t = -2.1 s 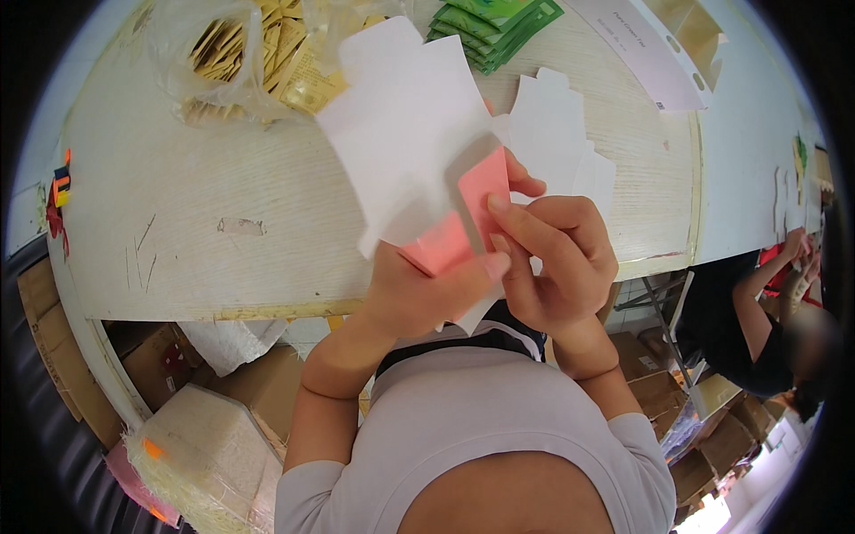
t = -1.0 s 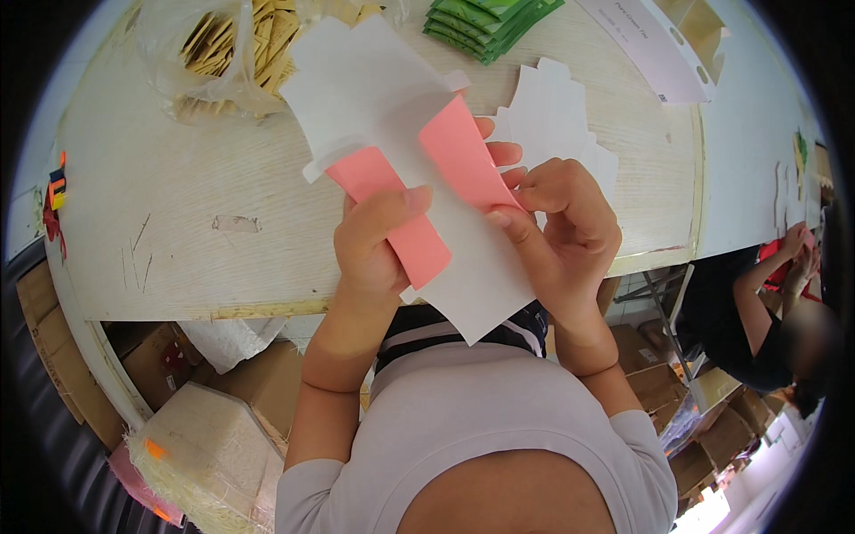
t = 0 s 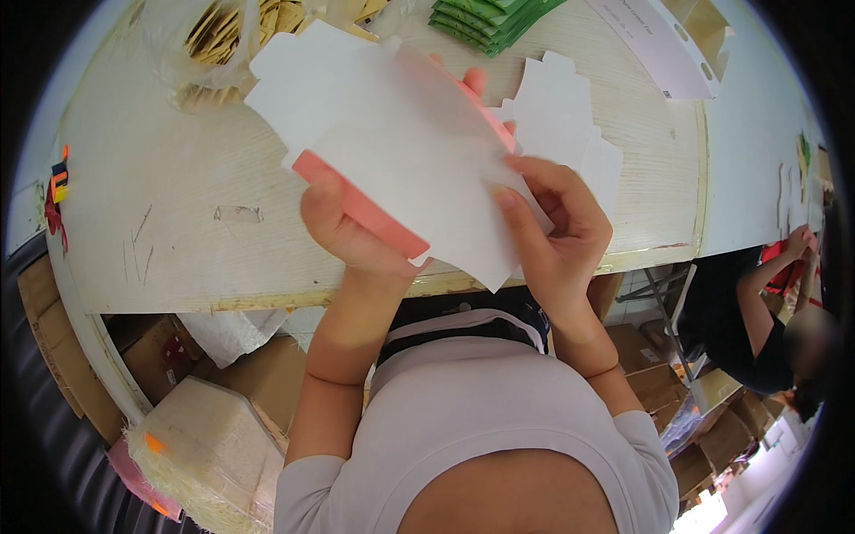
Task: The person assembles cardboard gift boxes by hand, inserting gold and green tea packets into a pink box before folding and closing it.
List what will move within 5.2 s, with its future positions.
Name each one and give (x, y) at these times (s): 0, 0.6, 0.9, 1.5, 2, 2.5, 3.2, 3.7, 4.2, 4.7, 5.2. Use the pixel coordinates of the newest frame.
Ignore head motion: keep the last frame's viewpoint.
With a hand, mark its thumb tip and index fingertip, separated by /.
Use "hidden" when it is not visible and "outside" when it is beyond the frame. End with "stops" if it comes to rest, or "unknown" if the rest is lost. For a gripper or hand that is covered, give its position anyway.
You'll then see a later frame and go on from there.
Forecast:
pink cardboard gift box: (407, 160) (395, 167) (389, 167) (389, 165) (391, 170) (386, 161) (394, 161) (398, 165) (417, 182) (422, 180) (425, 167)
left hand: (298, 163)/(398, 51) (259, 203)/(386, 41) (253, 246)/(372, 31) (304, 241)/(356, 37) (331, 205)/(398, 39) (311, 149)/(335, 52) (357, 159)/(379, 44) (337, 168)/(399, 43) (346, 203)/(432, 40) (395, 211)/(449, 50) (439, 243)/(443, 46)
right hand: (502, 193)/(514, 159) (505, 200)/(511, 167) (505, 196)/(502, 161) (505, 201)/(502, 172) (521, 208)/(536, 153) (450, 276)/(429, 271) (462, 262)/(474, 249) (472, 230)/(551, 191) (466, 225)/(511, 186) (471, 216)/(513, 161) (491, 200)/(486, 191)

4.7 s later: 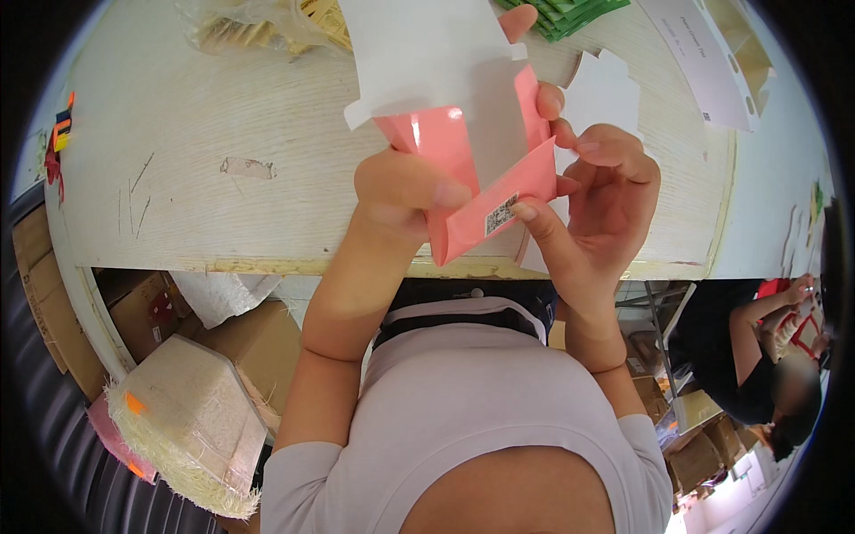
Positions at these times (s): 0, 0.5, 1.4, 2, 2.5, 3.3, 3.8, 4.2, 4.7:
pink cardboard gift box: (474, 154) (480, 140) (309, 185) (357, 199) (350, 228) (317, 213) (376, 183) (391, 197) (418, 197)
green tea packet: hidden outside outside (275, 39) (272, 264) (241, 219) (337, 184) (346, 189) hidden
gold tea packet: hidden hidden (369, 7) (369, 7) (369, 7) outside (485, 79) (402, 219) (434, 190)
left hand: (447, 183)/(523, 23) (506, 226)/(513, 18) (286, 281)/(373, 71) (332, 309)/(447, 168) (308, 356)/(458, 201) (279, 325)/(428, 129) (375, 287)/(456, 141) (386, 296)/(451, 218) (364, 284)/(505, 180)
right hand: (516, 201)/(572, 151) (537, 188)/(538, 177) outside (513, 41)/(512, 7) (432, 56)/(409, 59) outside (564, 46)/(560, 42) (435, 181)/(411, 162) (451, 196)/(424, 84)

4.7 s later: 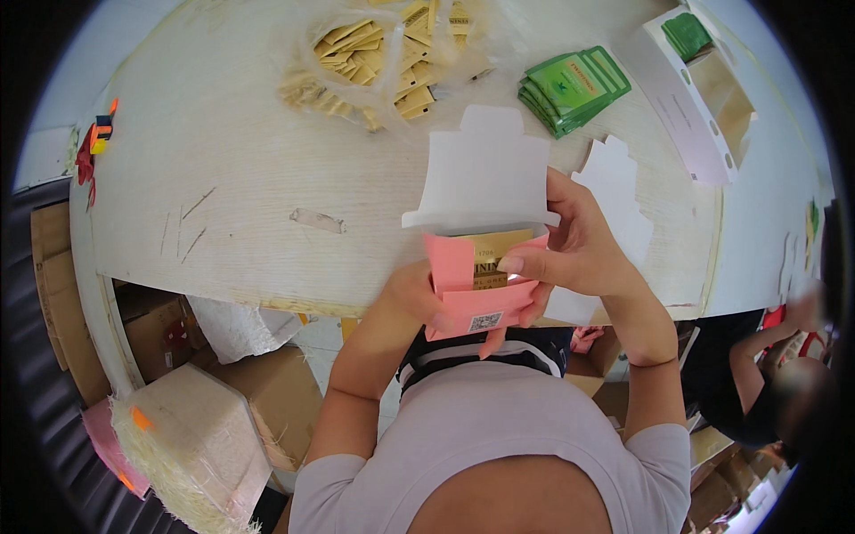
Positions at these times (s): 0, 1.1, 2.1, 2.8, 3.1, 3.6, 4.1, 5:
pink cardboard gift box: (484, 260) (510, 206) (520, 211) (524, 227) (520, 222) (526, 227) (541, 269) (544, 286)
green tea packet: hidden (515, 182) (515, 200) (515, 224) (518, 210) (527, 206) (557, 257) (560, 270)
gold tea packet: (497, 256) (510, 203) (520, 217) (532, 231) (524, 229) (526, 227) (551, 274) (555, 289)
left hand: (449, 318)/(538, 249) (523, 253)/(540, 202) (522, 244)/(529, 203) (519, 253)/(531, 203) (526, 255)/(535, 217) (528, 269)/(540, 220) (526, 300)/(534, 273) (526, 325)/(548, 294)
right hand: (506, 261)/(489, 179) (558, 224)/(550, 162) (581, 210)/(593, 193) (606, 189)/(606, 172) (592, 181)/(584, 170) (645, 164)/(642, 133) (558, 218)/(550, 217) (569, 235)/(565, 239)

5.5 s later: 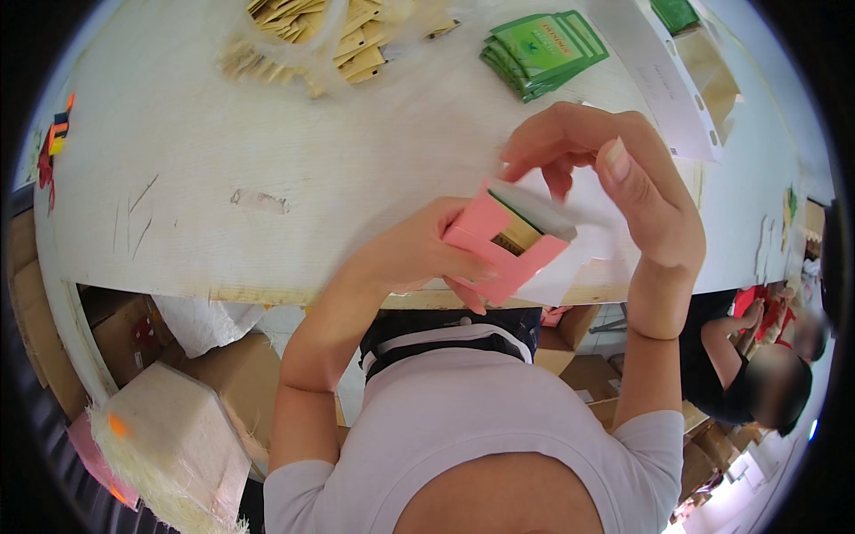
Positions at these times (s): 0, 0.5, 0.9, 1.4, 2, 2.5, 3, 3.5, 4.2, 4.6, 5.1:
pink cardboard gift box: (508, 243) (503, 210) (489, 222) (483, 222) (473, 203) (488, 211) (493, 214) (489, 210) (484, 207) (486, 218) (475, 228)
green tea packet: (518, 212) (499, 180) (492, 172) (485, 162) (476, 151) hidden hidden hidden hidden hidden hidden
gold tea packet: (516, 234) (501, 204) (480, 206) (478, 192) (475, 176) (483, 200) hidden hidden hidden hidden hidden
left hand: (493, 274)/(516, 239) (493, 247)/(512, 208) (492, 245)/(514, 209) (495, 239)/(513, 201) (480, 216)/(506, 179) (489, 229)/(512, 189) (496, 233)/(512, 191) (490, 234)/(498, 187) (479, 198)/(492, 166) (482, 210)/(502, 184) (436, 175)/(517, 195)
right hand: (581, 164)/(533, 168) (570, 172)/(491, 132) (513, 239)/(471, 147) (512, 231)/(470, 155) (520, 191)/(507, 138) (525, 197)/(524, 176) (508, 256)/(518, 189) (505, 257)/(469, 145) (502, 238)/(482, 124) (498, 208)/(458, 148) (492, 247)/(447, 173)

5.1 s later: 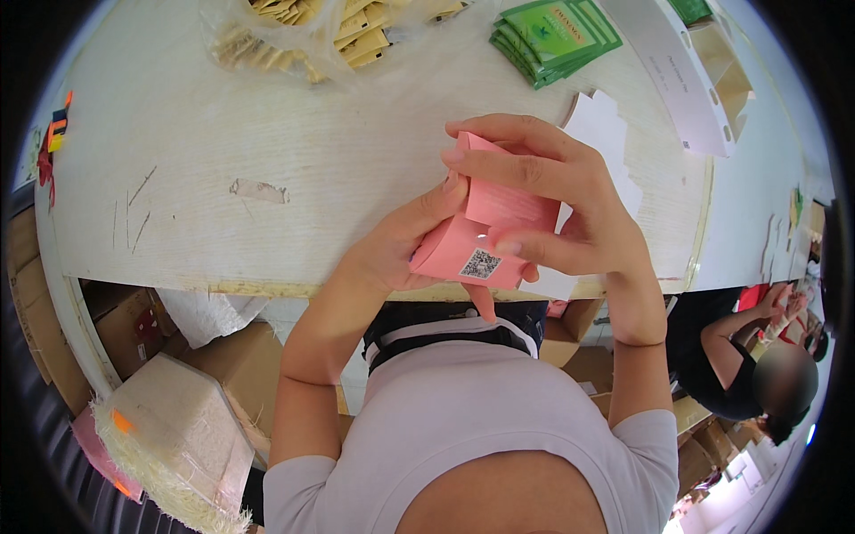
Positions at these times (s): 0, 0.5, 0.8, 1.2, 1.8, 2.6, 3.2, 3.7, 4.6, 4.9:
pink cardboard gift box: (488, 220) (489, 226) (489, 226) (488, 228) (489, 231) (494, 196) (489, 187) (495, 220) (510, 228) (501, 227)
left hand: (447, 163)/(530, 186) (469, 184)/(527, 195) (486, 200)/(532, 194) (490, 214)/(533, 197) (482, 208)/(534, 217) (467, 201)/(483, 128) (455, 168)/(478, 128) (472, 185)/(472, 141) (505, 238)/(480, 184) (505, 238)/(500, 182)
right hand: (505, 241)/(459, 162) (504, 239)/(478, 171) (514, 244)/(469, 193) (519, 248)/(472, 204) (513, 232)/(463, 154) (509, 184)/(499, 116) (510, 202)/(511, 109) (496, 259)/(517, 152) (525, 256)/(531, 179) (511, 260)/(519, 180)

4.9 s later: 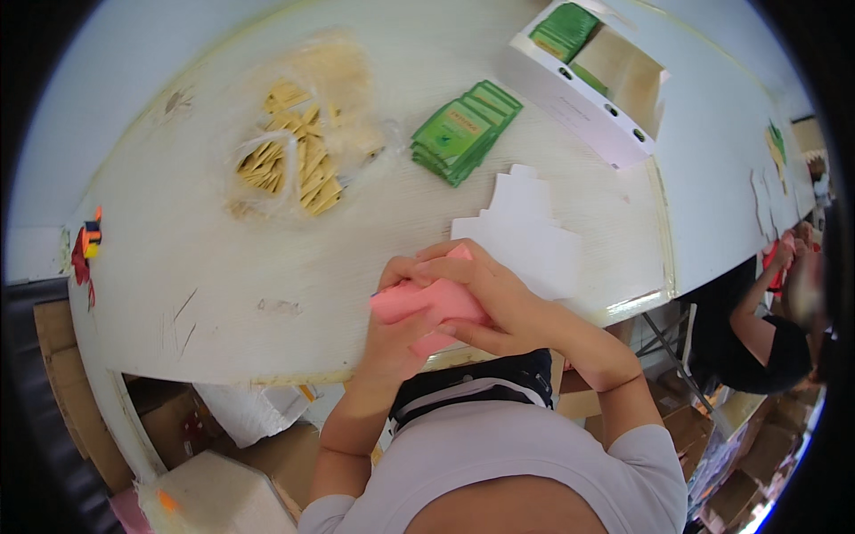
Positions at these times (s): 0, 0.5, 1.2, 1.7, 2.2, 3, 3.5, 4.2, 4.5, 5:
pink cardboard gift box: (430, 304) (502, 302) hidden hidden hidden hidden hidden hidden hidden hidden
pink and white box blank: (521, 240) (521, 240) (521, 240) (521, 240) (513, 260) (409, 201) (416, 234) (447, 252) (445, 253) (434, 241)
left hand: (435, 311)/(426, 273) (503, 329)/(484, 266) (403, 268)/(395, 238) (448, 295)/(463, 243) (459, 299)/(463, 248) (342, 262)/(391, 197) (281, 290)/(379, 197) (446, 288)/(413, 174) (473, 297)/(414, 172) (463, 272)/(395, 172)
right hand: (449, 325)/(424, 270) (500, 333)/(567, 241) (603, 388)/(620, 389) (661, 339)/(674, 351) (554, 307)/(567, 231) (463, 206)/(462, 154) (470, 227)/(465, 187) (461, 238)/(469, 161) (473, 309)/(439, 261) (458, 302)/(427, 261)

